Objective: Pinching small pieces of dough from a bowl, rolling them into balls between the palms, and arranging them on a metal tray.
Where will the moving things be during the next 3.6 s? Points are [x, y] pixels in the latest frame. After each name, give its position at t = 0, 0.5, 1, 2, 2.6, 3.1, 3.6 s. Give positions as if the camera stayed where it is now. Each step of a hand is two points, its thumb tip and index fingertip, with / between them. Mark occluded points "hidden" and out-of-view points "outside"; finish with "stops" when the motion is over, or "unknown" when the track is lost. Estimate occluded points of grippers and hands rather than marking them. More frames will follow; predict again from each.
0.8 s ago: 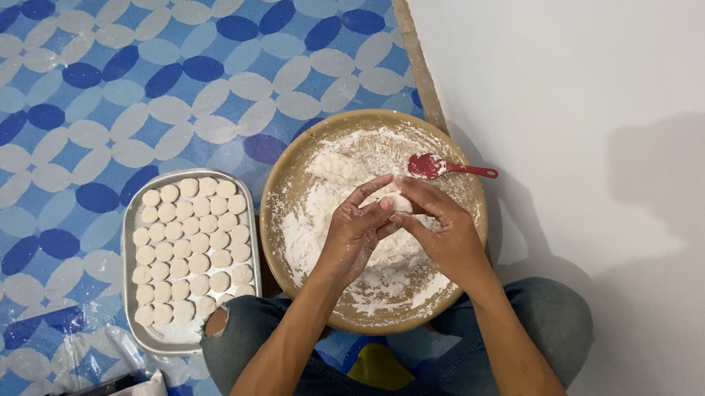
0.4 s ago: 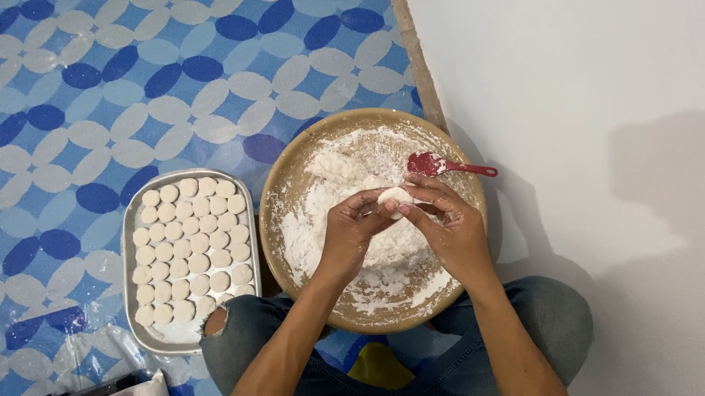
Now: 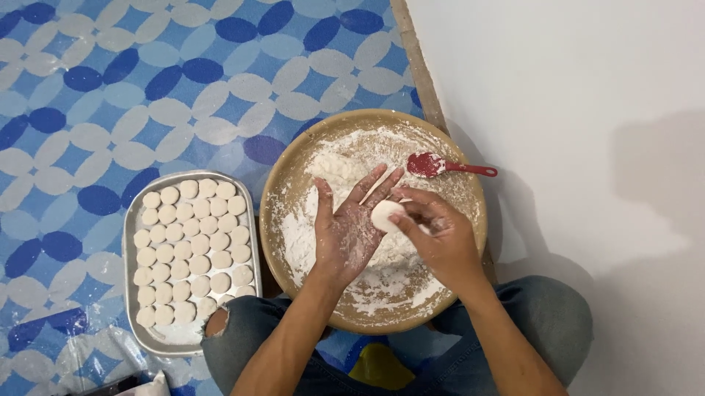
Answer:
small white dough piece: [387, 216] [378, 218] [372, 222] [361, 230] [390, 216] [403, 214] [415, 202]
left hand: [309, 181]/[381, 167] [298, 190]/[386, 169] [294, 184]/[378, 159] [291, 191]/[361, 166] [340, 180]/[368, 181] [362, 195]/[382, 186] [397, 204]/[406, 190]
right hand: [394, 221]/[394, 201] [366, 245]/[360, 200] [380, 243]/[364, 218] [365, 249]/[351, 224] [409, 203]/[395, 194] [410, 211]/[408, 194] [431, 196]/[418, 176]

